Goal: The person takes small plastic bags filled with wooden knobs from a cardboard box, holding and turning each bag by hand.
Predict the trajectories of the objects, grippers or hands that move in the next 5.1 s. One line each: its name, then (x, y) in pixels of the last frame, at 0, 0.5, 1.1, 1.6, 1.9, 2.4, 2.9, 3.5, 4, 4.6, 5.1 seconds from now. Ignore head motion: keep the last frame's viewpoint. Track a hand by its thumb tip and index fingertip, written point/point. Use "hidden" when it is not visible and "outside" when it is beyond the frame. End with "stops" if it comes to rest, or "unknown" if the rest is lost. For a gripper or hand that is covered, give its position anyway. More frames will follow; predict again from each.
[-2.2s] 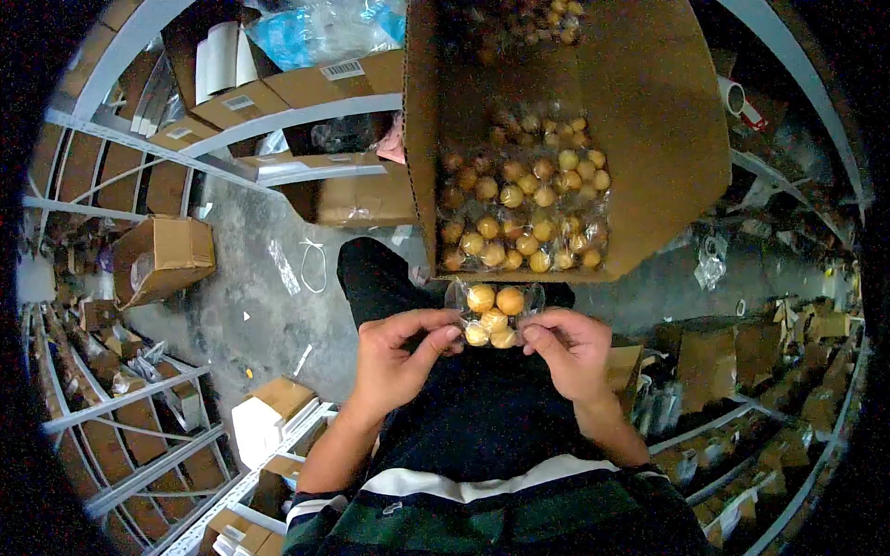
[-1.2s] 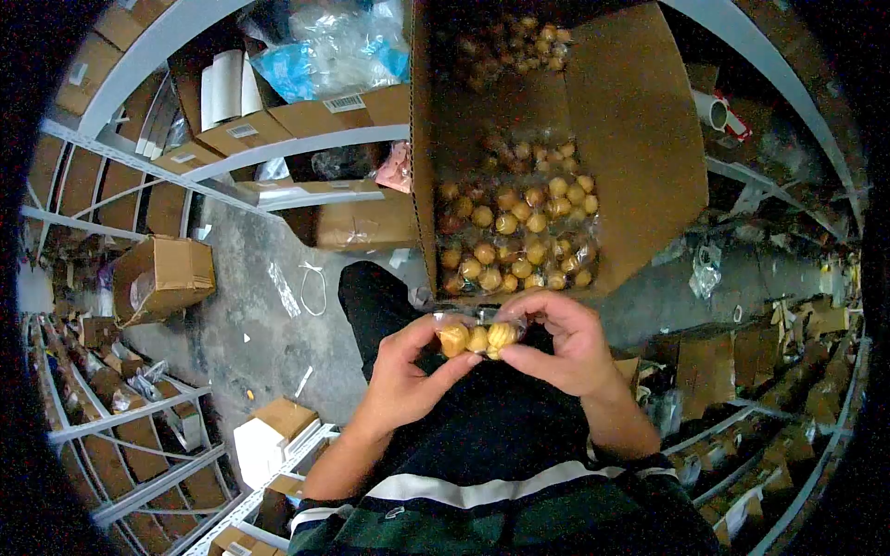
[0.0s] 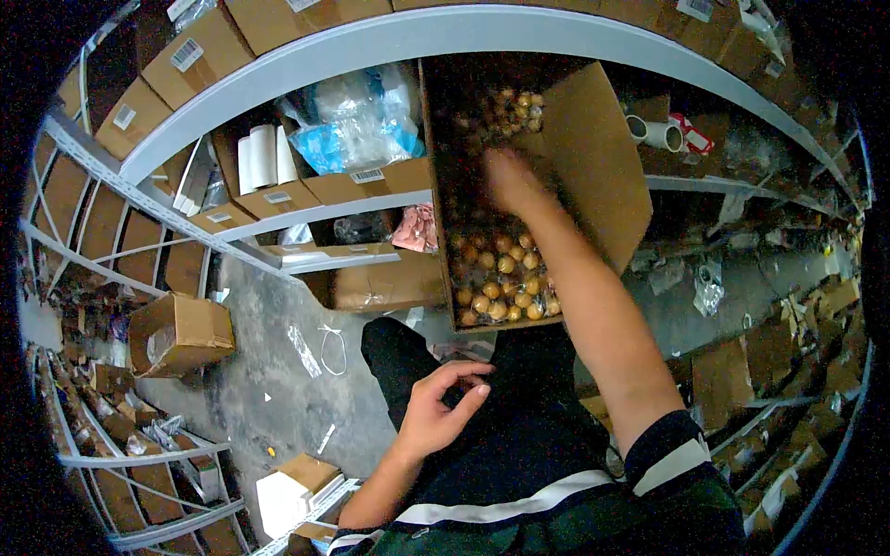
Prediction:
small clear bag of wooden knobs: hidden hidden (514, 300) (524, 376) (515, 374) (515, 374) (511, 370) (507, 372) (495, 369) stops
left hand: (485, 388)/(486, 369) (486, 387)/(484, 368) (480, 381)/(464, 333) (521, 399)/(509, 370) (506, 395)/(500, 377) (515, 397)/(501, 360) (504, 392)/(491, 350) (507, 382)/(496, 361) (497, 377)/(485, 357) (497, 378)/(489, 359) (489, 377)/(481, 356)
right hand: (492, 185)/(488, 158) (473, 147)/(473, 123) (536, 308)/(537, 269) (532, 399)/(522, 356) (520, 390)/(517, 357) (522, 392)/(518, 357) (517, 379)/(513, 352) (519, 384)/(520, 355) (524, 368)/(529, 355) (519, 376)/(517, 364) (520, 377)/(521, 364)

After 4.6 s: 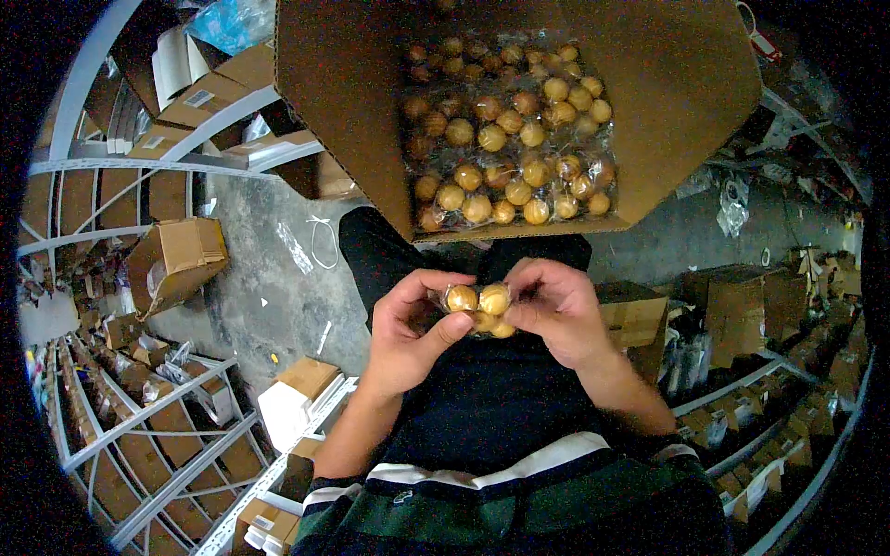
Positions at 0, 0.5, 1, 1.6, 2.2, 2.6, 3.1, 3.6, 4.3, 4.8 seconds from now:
small clear bag of wooden knobs: (480, 307) (476, 303) (491, 292) (509, 294) (488, 298) (489, 315) (485, 311) (478, 295) (439, 5) (438, 32)
left hand: (471, 318)/(463, 285) (459, 318)/(450, 282) (490, 318)/(472, 311) (482, 332)/(469, 335) (483, 322)/(474, 284) (481, 326)/(475, 295) (483, 325)/(472, 293) (471, 318)/(456, 283) (437, 322)/(431, 298) (445, 325)/(444, 304)
right hand: (506, 314)/(506, 293) (507, 316)/(511, 296) (509, 330)/(509, 306) (509, 309)/(513, 288) (498, 326)/(497, 291) (500, 332)/(504, 305) (521, 288)/(522, 284) (523, 303)/(530, 286) (473, 7)/outside (468, 37)/(474, 13)

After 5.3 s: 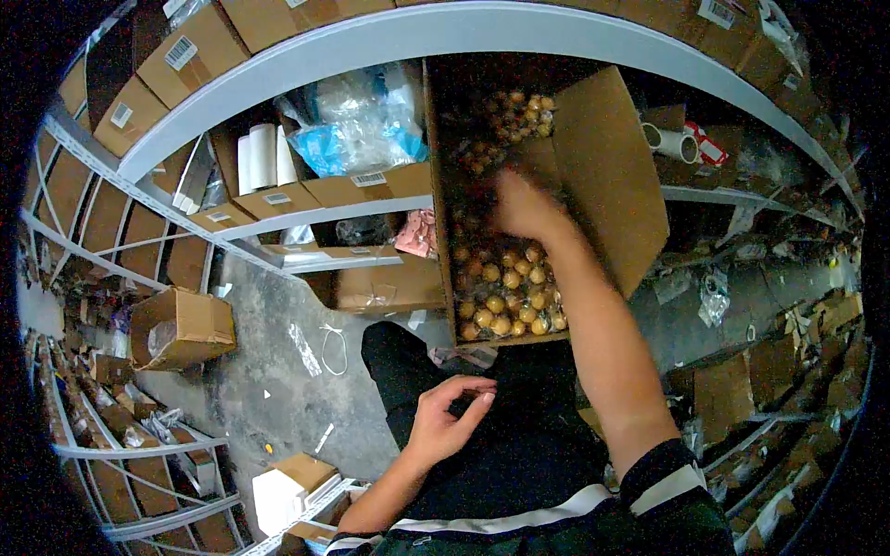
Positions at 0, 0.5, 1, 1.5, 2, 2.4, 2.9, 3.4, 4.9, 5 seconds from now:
left hand: (489, 397)/(489, 383) (485, 394)/(484, 382) (491, 399)/(478, 364) (495, 412)/(488, 381) (485, 403)/(471, 378) (488, 406)/(464, 364) (496, 418)/(491, 388) (501, 403)/(491, 386) (490, 403)/(484, 378) (490, 402)/(485, 379)
right hand: (496, 213)/(492, 185) (490, 164)/(497, 149) (513, 395)/(514, 361) (516, 396)/(509, 377) (514, 412)/(507, 389) (511, 407)/(508, 375) (511, 404)/(513, 379) (508, 409)/(506, 388) (513, 395)/(513, 388) (510, 396)/(514, 390)

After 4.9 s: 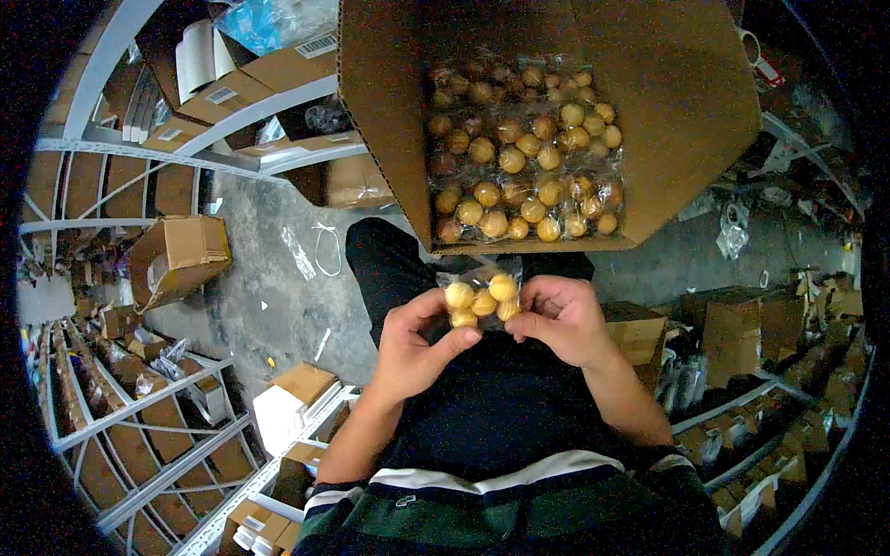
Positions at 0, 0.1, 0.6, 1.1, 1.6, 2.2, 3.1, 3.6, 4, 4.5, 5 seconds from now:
small clear bag of wooden knobs: (481, 299) (476, 300) (485, 308) (484, 318) (523, 105) (534, 67) (522, 59) (525, 64) (527, 68) stops
small clear bag of wooden knobs: hidden hidden hidden hidden hidden hidden hidden hidden outside (497, 323) (506, 329)
left hand: (476, 333)/(470, 298) (474, 334)/(470, 300) (471, 341)/(467, 306) (476, 347)/(471, 323) (456, 325)/(447, 258) (452, 345)/(449, 291) (469, 341)/(470, 297) (448, 347)/(447, 303) (455, 347)/(455, 308) (474, 343)/(475, 290) (494, 342)/(488, 301)
right hand: (507, 325)/(508, 313) (503, 325)/(510, 315) (505, 329)/(504, 311) (503, 338)/(498, 298) (554, 100)/(564, 71) (554, 72)/(549, 38) (556, 81)/(531, 31) (484, 1)/outside outside (529, 372)/(530, 355) (522, 350)/(531, 308)

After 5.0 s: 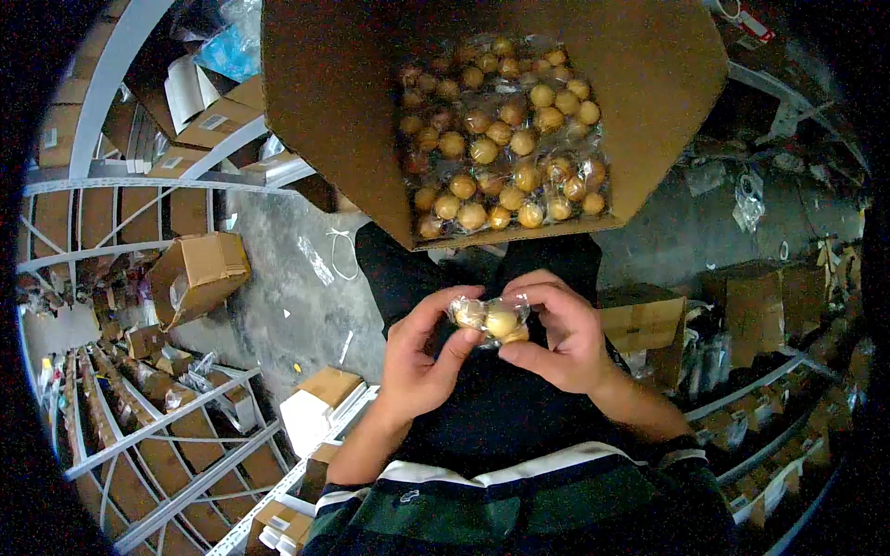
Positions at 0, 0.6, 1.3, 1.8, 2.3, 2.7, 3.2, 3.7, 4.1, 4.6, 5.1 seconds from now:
small clear bag of wooden knobs: (489, 320) (483, 320) (490, 304) (488, 305) (484, 315) (482, 315) (478, 291) (476, 299) (476, 300) (479, 295) (474, 288)
left hand: (479, 334)/(471, 293) (481, 348)/(469, 319) (471, 333)/(465, 296) (466, 320)/(459, 296) (465, 327)/(452, 310) (471, 324)/(464, 298) (465, 326)/(459, 305) (468, 320)/(454, 302) (464, 317)/(446, 305) (442, 297)/(428, 302) (454, 308)/(444, 298)
right hand: (507, 340)/(512, 297) (502, 330)/(500, 305) (513, 308)/(508, 275) (499, 332)/(494, 305) (491, 346)/(483, 312) (481, 350)/(484, 311) (498, 307)/(494, 300) (487, 309)/(489, 293) (497, 299)/(498, 284) (515, 277)/(516, 277) (507, 279)/(510, 275)

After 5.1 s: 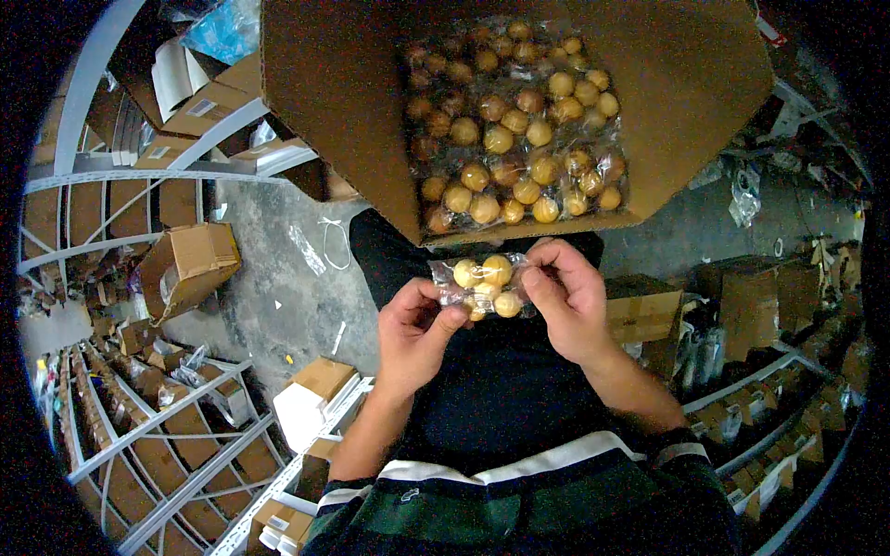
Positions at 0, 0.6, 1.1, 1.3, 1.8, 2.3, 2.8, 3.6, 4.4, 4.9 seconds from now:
small clear bag of wooden knobs: (485, 286) (487, 298) (504, 308) (496, 312) (418, 310) (457, 352) (491, 326) (494, 333) (523, 314) (557, 195)
left hand: (463, 306)/(452, 296) (451, 312)/(439, 308) (479, 339)/(472, 297) (464, 332)/(449, 320) (385, 329)/(372, 319) (442, 359)/(419, 342) (501, 398)/(501, 352) outside/(594, 525) (521, 326)/(511, 275) (527, 237)/(521, 174)
right hand: (521, 277)/(523, 272) (532, 306)/(533, 307) (542, 327)/(538, 328) (539, 320)/(544, 313) (533, 335)/(535, 315) (499, 410)/(492, 343) (504, 351)/(489, 325) (513, 338)/(482, 332) (549, 324)/(550, 297) (640, 283)/(628, 247)

